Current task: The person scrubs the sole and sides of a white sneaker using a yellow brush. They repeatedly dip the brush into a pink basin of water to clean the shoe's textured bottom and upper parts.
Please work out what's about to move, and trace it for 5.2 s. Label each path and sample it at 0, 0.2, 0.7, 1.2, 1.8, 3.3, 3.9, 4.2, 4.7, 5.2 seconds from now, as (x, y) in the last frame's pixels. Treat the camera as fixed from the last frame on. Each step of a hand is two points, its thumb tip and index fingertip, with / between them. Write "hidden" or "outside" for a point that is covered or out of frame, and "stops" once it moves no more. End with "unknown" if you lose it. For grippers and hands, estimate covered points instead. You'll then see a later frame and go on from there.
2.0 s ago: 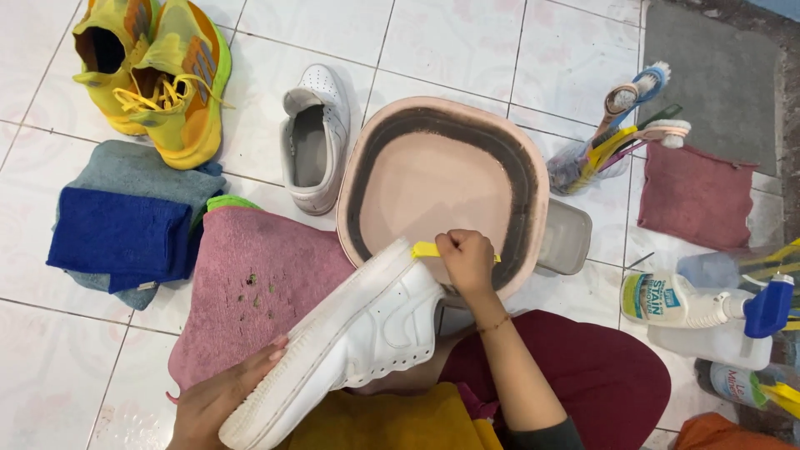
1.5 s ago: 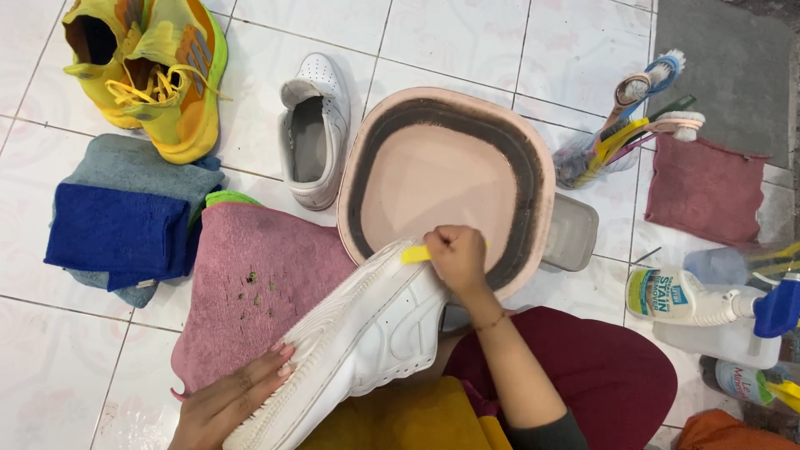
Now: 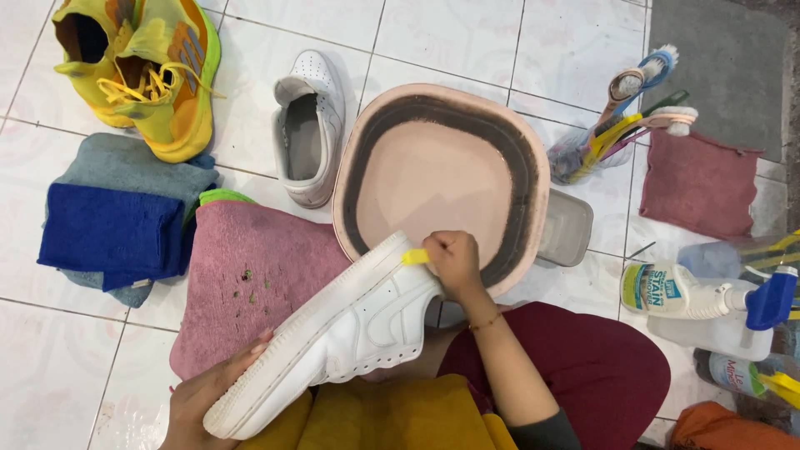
white sneaker: (331, 331) (331, 331) (343, 337) (334, 343) (315, 323) (297, 320) (328, 319) stops
yellow brush: (429, 256) (418, 271) (435, 234) (386, 284) (333, 348) (415, 327) (436, 255) (416, 214) (389, 231) (388, 239)
left hand: (268, 400)/(266, 357) (274, 404)/(271, 353) (273, 404)/(286, 367) (293, 412)/(295, 351) (290, 399)/(297, 330) (197, 295)/(207, 234) (327, 212)/(315, 207) (317, 219)/(306, 215) (310, 218)/(303, 215) (302, 215)/(295, 211)
right hand: (430, 244)/(433, 263) (414, 258)/(424, 275) (431, 220)/(438, 242) (375, 270)/(390, 289) (312, 332)/(333, 347) (381, 367)/(392, 316) (412, 234)/(427, 270) (388, 199)/(397, 223) (370, 209)/(385, 233) (374, 218)/(382, 242)

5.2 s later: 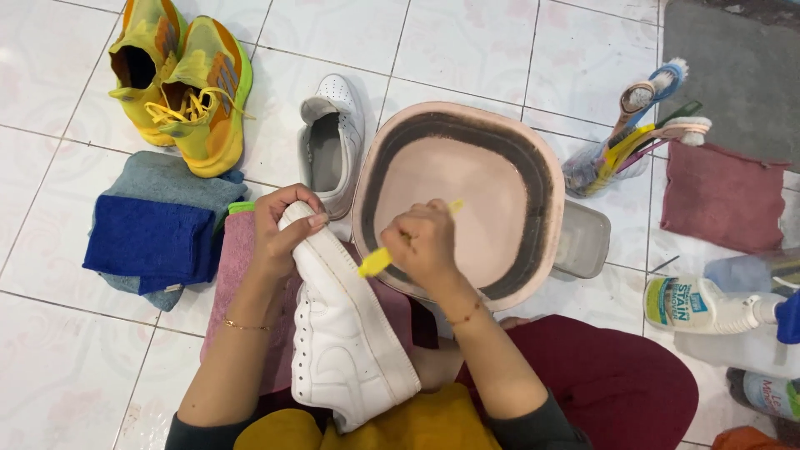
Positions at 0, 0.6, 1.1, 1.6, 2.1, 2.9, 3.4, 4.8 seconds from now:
yellow brush: (402, 244) (412, 231) (407, 250) (392, 267) (388, 273) (391, 278) (386, 282) (395, 274)
left hand: (322, 219)/(317, 216) (306, 217)/(305, 218) (304, 215)/(306, 220) (303, 208)/(305, 213) (299, 204)/(302, 210) (294, 207)/(302, 216) stops
right hand: (389, 223)/(397, 246) (396, 216)/(404, 235) (392, 235)/(400, 256) (385, 247)/(391, 269) (380, 253)/(387, 272) (383, 257)/(394, 277) (376, 262)/(388, 281) (393, 254)/(403, 279)

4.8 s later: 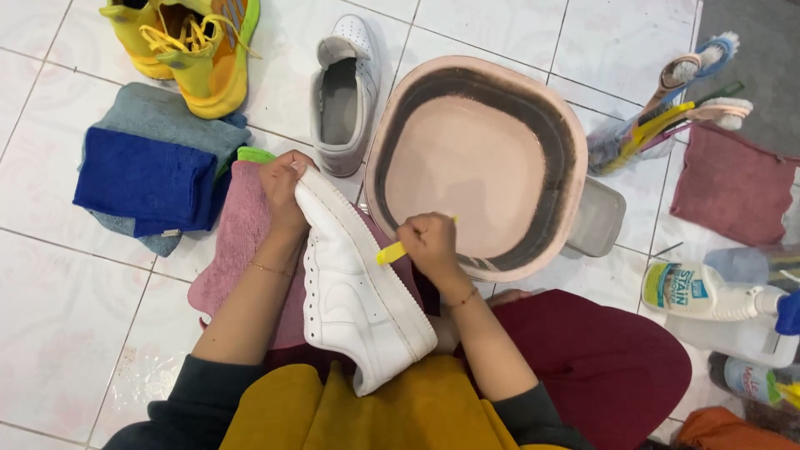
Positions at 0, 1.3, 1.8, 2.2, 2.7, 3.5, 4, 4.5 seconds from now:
yellow brush: (409, 245) (572, 215) (631, 253) (667, 256) (480, 252) (445, 244) (435, 248) (435, 252)
right hand: (407, 224)/(417, 250) (576, 196)/(570, 218) (616, 246)/(627, 244) (663, 241)/(671, 241) (456, 240)/(470, 255) (433, 231)/(442, 250) (424, 235)/(436, 256) (428, 236)/(441, 260)

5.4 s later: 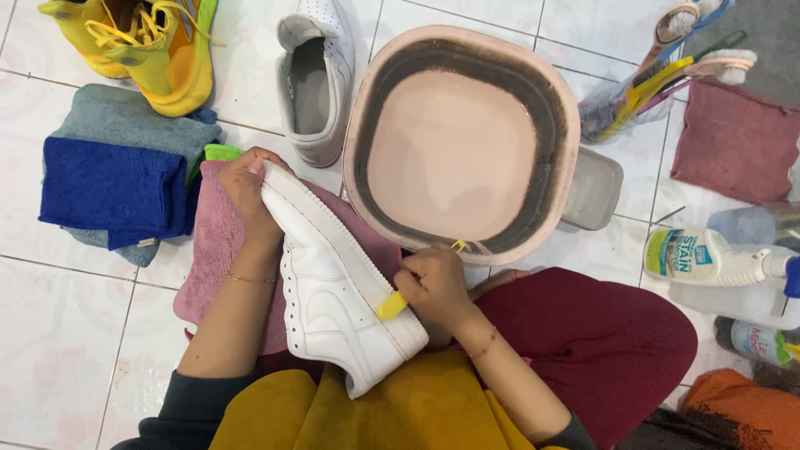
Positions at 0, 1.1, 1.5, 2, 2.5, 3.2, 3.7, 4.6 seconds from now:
white sneaker: (338, 281) (334, 279) (331, 280) (334, 278) (331, 282) (329, 282) (318, 278) (287, 414)
yellow brush: (412, 288) (417, 285) (455, 272) (465, 291) (582, 238) (633, 229) (527, 225) outside
left hand: (259, 162)/(278, 171) (257, 162)/(277, 172) (252, 160)/(273, 170) (257, 160)/(275, 170) (259, 165)/(283, 167) (363, 409)/(352, 373) (298, 356)/(285, 311) (294, 413)/(223, 361)
right hand: (398, 272)/(419, 290) (404, 269)/(423, 286) (442, 260)/(459, 277) (456, 277)/(468, 297) (571, 216)/(576, 234) (630, 231)/(626, 211) (523, 240)/(533, 222) (352, 424)/(364, 442)

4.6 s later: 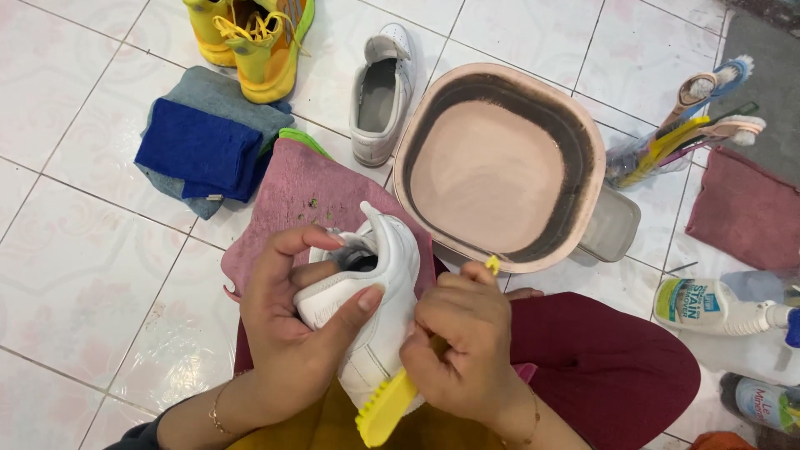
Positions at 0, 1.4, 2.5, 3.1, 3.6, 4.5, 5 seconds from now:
white sneaker: (372, 300) (490, 182) (483, 165) (366, 261) (471, 232) (390, 264) (385, 249)
yellow brush: (419, 369) (576, 232) (585, 212) (471, 229) (480, 247) (500, 288) (453, 277)
left hand: (375, 303)/(334, 245) (520, 101)/(519, 82) (499, 73)/(498, 52) (231, 269)/(191, 214) (348, 323)/(315, 196) (412, 322)/(400, 238) (431, 293)/(412, 229)
right hand: (412, 333)/(422, 348) (543, 195)/(535, 224) (564, 189)/(557, 206) (493, 256)/(449, 243) (457, 287)/(485, 223) (510, 250)/(519, 270) (465, 239)/(467, 265)

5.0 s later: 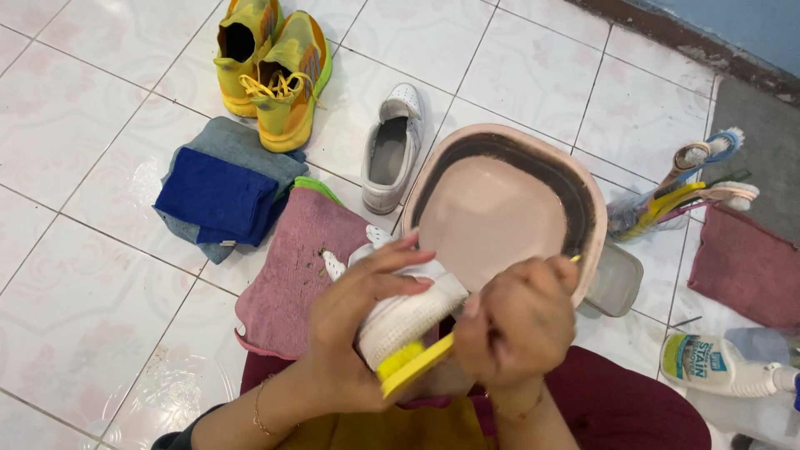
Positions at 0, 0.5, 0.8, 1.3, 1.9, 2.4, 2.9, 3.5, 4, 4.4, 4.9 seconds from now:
white sneaker: (400, 306) (436, 299) (440, 297) (446, 299) (445, 288) (457, 246) (441, 230) (421, 226) (435, 228) (427, 231) (440, 228)
yellow brush: (462, 335) (515, 345) (512, 332) (534, 335) (526, 323) (536, 267) (550, 175) (504, 220) (469, 227) (501, 223) (474, 230)
left hand: (442, 350)/(426, 289) (490, 351)/(488, 289) (490, 353)/(493, 287) (494, 357)/(509, 294) (492, 345)/(510, 276) (439, 297)/(502, 226) (444, 164)/(477, 162) (367, 151)/(442, 154) (395, 164)/(460, 162) (376, 160)/(447, 162) (406, 173)/(461, 160)
right hand: (475, 299)/(476, 323) (503, 310)/(514, 332) (504, 298)/(513, 323) (528, 302)/(538, 324) (522, 289)/(530, 318) (526, 237)/(523, 264) (551, 151)/(551, 170) (524, 197)/(526, 234) (491, 197)/(488, 236) (524, 197)/(518, 233) (495, 202)/(488, 238)

